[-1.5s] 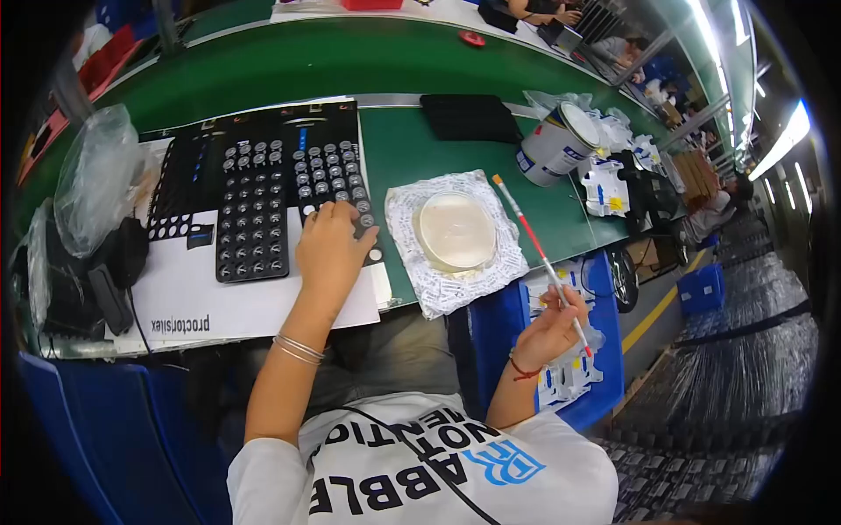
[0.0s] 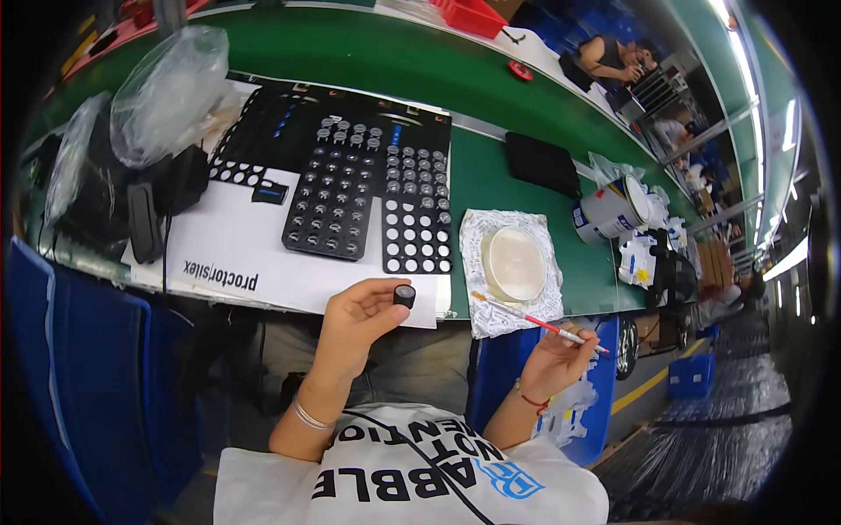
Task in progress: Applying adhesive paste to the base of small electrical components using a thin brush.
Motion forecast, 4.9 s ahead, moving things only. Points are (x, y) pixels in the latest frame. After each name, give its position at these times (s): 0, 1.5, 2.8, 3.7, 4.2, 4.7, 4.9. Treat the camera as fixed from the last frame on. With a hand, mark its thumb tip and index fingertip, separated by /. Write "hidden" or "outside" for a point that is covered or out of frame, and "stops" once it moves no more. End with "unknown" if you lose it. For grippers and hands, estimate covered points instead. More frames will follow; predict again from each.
thin red and white brush: (539, 323) (502, 329) (508, 332) (530, 321) stops
small black cylindrical component: (405, 295) (400, 297) (402, 301) (355, 157) (357, 158) hidden hidden
left hand: (404, 310)/(403, 283) (388, 303)/(392, 294) (394, 311)/(399, 291) (364, 167)/(357, 150) (356, 164)/(352, 152) (352, 160)/(350, 155) (353, 158)/(353, 153)
right hand: (595, 341)/(583, 336) (571, 341)/(551, 340) (575, 344)/(556, 342) (586, 344)/(572, 341) stops

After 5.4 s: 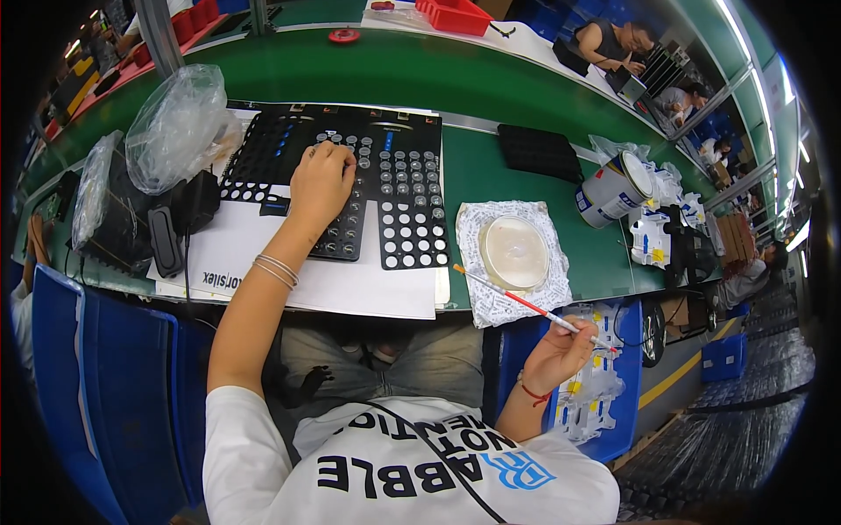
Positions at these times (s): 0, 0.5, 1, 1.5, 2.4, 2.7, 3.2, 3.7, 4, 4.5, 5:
thin red and white brush: (535, 308) (542, 305) (549, 301) (578, 309) (572, 315) (572, 317) (540, 321) (518, 324) (520, 325) (523, 327) (535, 318)
small black cylindrical component: hidden hidden hidden hidden (425, 285) (424, 281) (428, 283) (423, 289) (424, 291) (423, 289) (381, 247)
left hand: (347, 168)/(347, 164) (347, 168)/(345, 167) (417, 219)/(408, 210) (435, 224)/(424, 215) (414, 295)/(409, 282) (411, 295)/(407, 281) (426, 296)/(417, 282) (416, 299)/(413, 286) (410, 292)/(419, 290) (407, 289)/(424, 289) (374, 254)/(380, 235)

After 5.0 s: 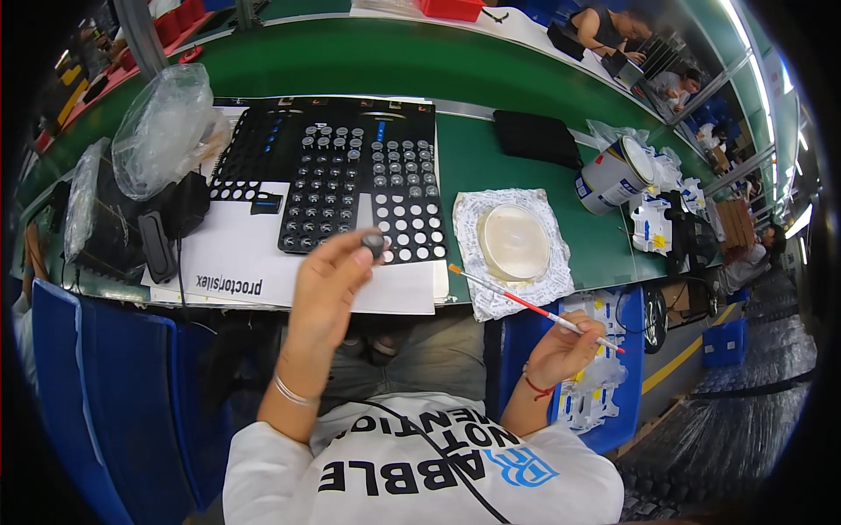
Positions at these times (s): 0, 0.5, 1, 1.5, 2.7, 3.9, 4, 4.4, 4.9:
thin red and white brush: (536, 310) (541, 309) (540, 307) (539, 304) (573, 307) (533, 322) (532, 323) (540, 314) (534, 324)
small black cylindrical component: (373, 244) (324, 159) (323, 160) hidden (336, 153) stops
small black cylindrical component: hidden hidden hidden hidden (421, 271) (429, 300) stops
left hand: (366, 251)/(372, 230) (331, 166)/(322, 156) (330, 164)/(320, 155) (372, 191)/(361, 181) (414, 283)/(411, 265) (426, 316)/(428, 295) stops

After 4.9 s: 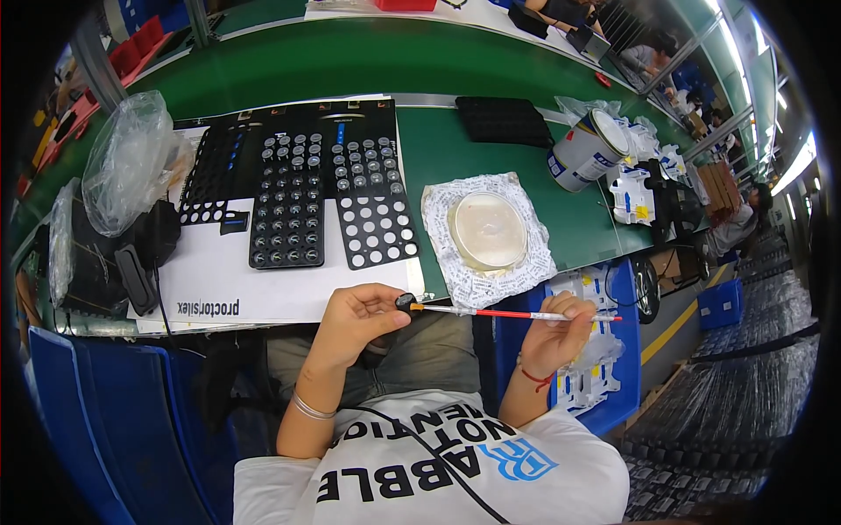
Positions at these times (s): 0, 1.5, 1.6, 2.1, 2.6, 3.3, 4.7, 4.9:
thin red and white brush: (516, 314) (539, 291) (540, 291) (540, 290) (540, 291) (537, 291) (563, 290) (565, 292)
small black cylindrical component: (406, 303) (277, 168) (278, 168) stops
small black cylindrical component: hidden hidden hidden hidden hidden hidden (397, 233) (394, 256)
left hand: (405, 319)/(406, 297) (281, 176)/(270, 164) (279, 177)/(269, 165) (302, 188)/(292, 174) (308, 191)/(294, 175) (307, 191)/(295, 175) (396, 239)/(391, 224) (392, 269)/(387, 252)
right hand: (591, 313)/(570, 318) (601, 306)/(584, 306) stops

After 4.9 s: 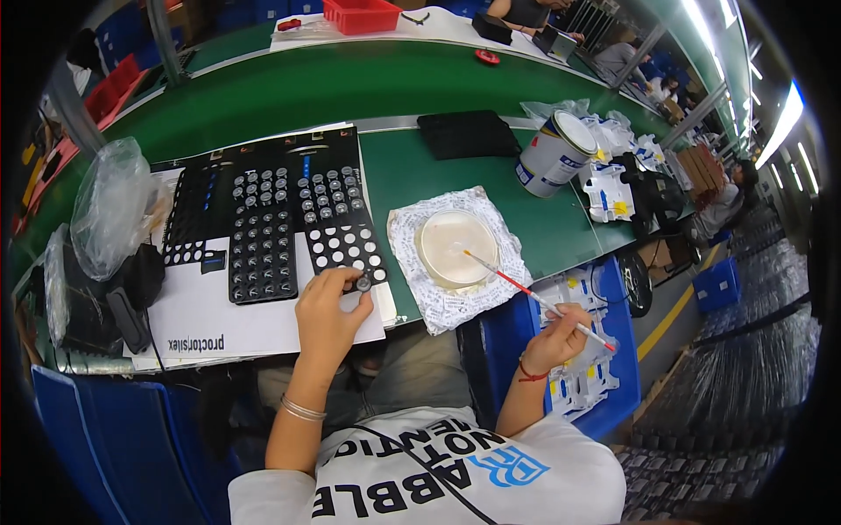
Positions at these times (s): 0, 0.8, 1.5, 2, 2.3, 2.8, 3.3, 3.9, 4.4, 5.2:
thin red and white brush: (540, 299) (528, 299) (502, 304) (480, 316) (480, 317) (494, 302) (500, 298) (477, 316) (460, 331) (494, 306)
small black cylindrical component: (363, 282) (357, 291) (362, 299) (369, 311) (369, 315) (365, 319) (323, 317) (324, 323) (336, 329) (235, 210)
left hand: (363, 294)/(356, 278) (359, 300)/(349, 287) (366, 310)/(360, 296) (369, 321)/(364, 310) (369, 325)/(364, 314) (365, 329)/(364, 313) (344, 329)/(323, 314) (338, 335)/(323, 314) (344, 341)/(336, 324) (242, 220)/(231, 209)
right hand: (574, 313)/(563, 312) (567, 310)/(551, 309) (574, 303)/(553, 305) (553, 307)/(533, 313) (552, 309)/(532, 313) (562, 300)/(544, 305) (564, 299)/(544, 297) (556, 314)/(532, 317) (540, 322)/(516, 328) (556, 311)/(539, 312)

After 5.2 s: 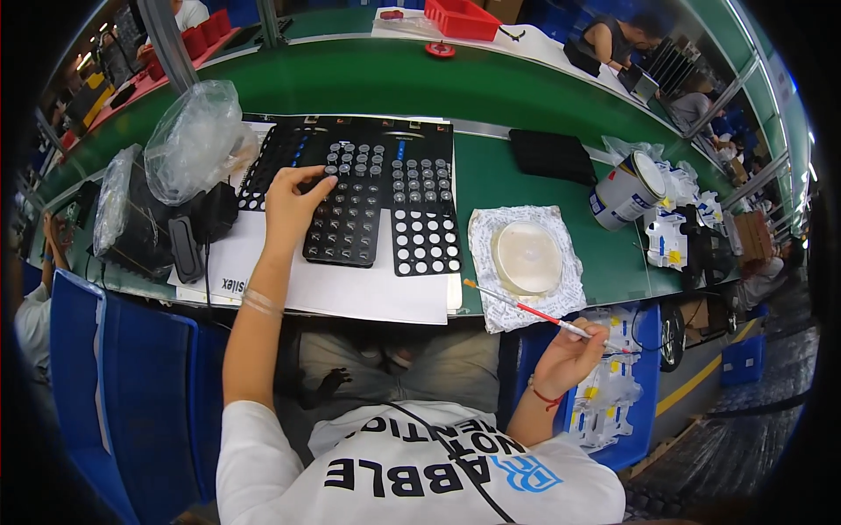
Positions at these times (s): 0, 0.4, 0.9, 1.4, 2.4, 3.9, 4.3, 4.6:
small black cylindrical component: (376, 171) (376, 171) (376, 171) (376, 171) (372, 161) (296, 151) (295, 148) (304, 142)
small black cylindrical component: (360, 169) (360, 169) (360, 169) (360, 169) (356, 159) (284, 153) (283, 150) (290, 142)
small black cylindrical component: (344, 169) (344, 169) (344, 169) (344, 169) (340, 158) (271, 155) (271, 152) (276, 144)
small black cylindrical component: (330, 172) (328, 167) (330, 166) (330, 166) (325, 157) (260, 157) (260, 153) (264, 146)
black perforated component tray: (347, 205) (347, 205) (347, 205) (347, 205) (343, 196) (276, 178) stops
left hand: (333, 183)/(323, 171) (328, 176)/(319, 166) (331, 187)/(314, 170) (373, 219)/(309, 177) (370, 214)/(311, 169) (299, 193)/(259, 167) (299, 190)/(258, 164) (307, 187)/(263, 157)

